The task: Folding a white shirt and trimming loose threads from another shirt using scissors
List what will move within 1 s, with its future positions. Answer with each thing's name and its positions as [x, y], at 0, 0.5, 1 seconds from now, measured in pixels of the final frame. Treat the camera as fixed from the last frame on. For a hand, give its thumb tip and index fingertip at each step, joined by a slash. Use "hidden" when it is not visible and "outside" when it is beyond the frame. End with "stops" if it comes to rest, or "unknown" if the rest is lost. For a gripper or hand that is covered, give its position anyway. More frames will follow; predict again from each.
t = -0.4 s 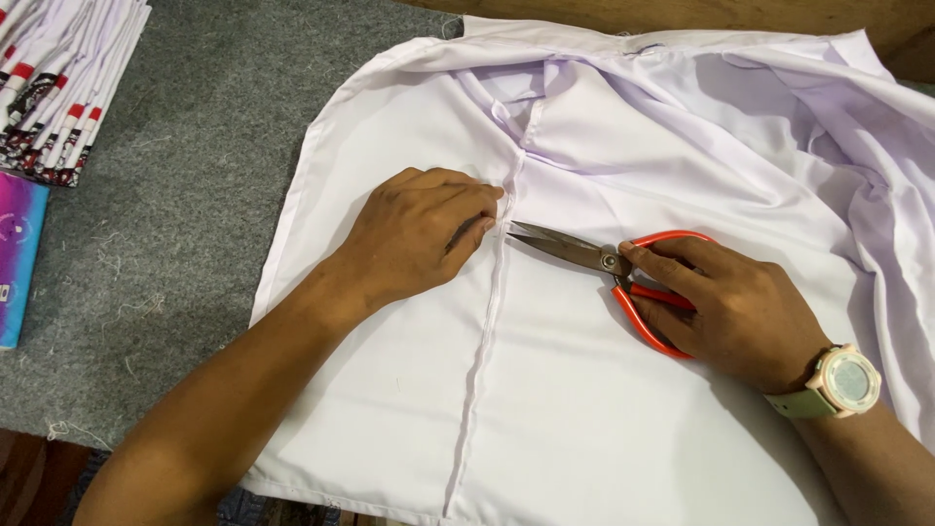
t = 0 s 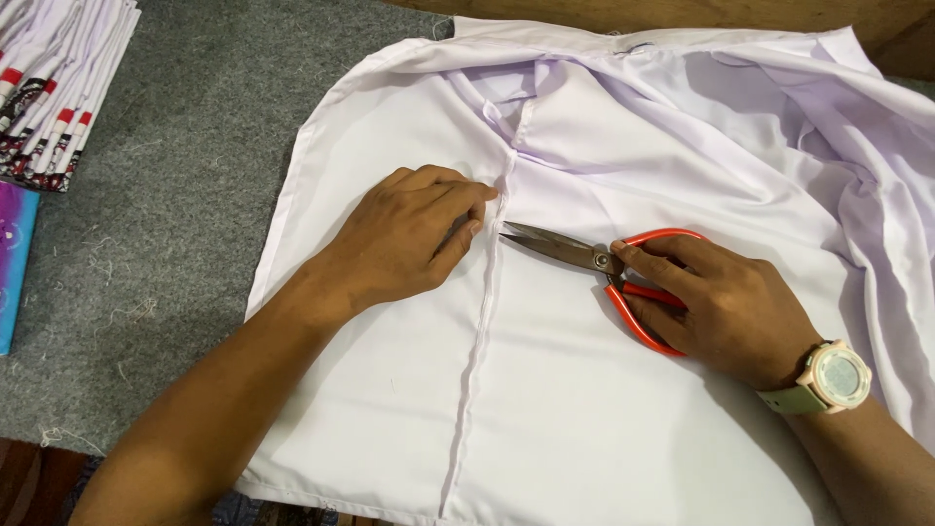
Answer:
left hand: [471, 224]/[483, 213] [497, 249]/[502, 210] [496, 251]/[505, 210]

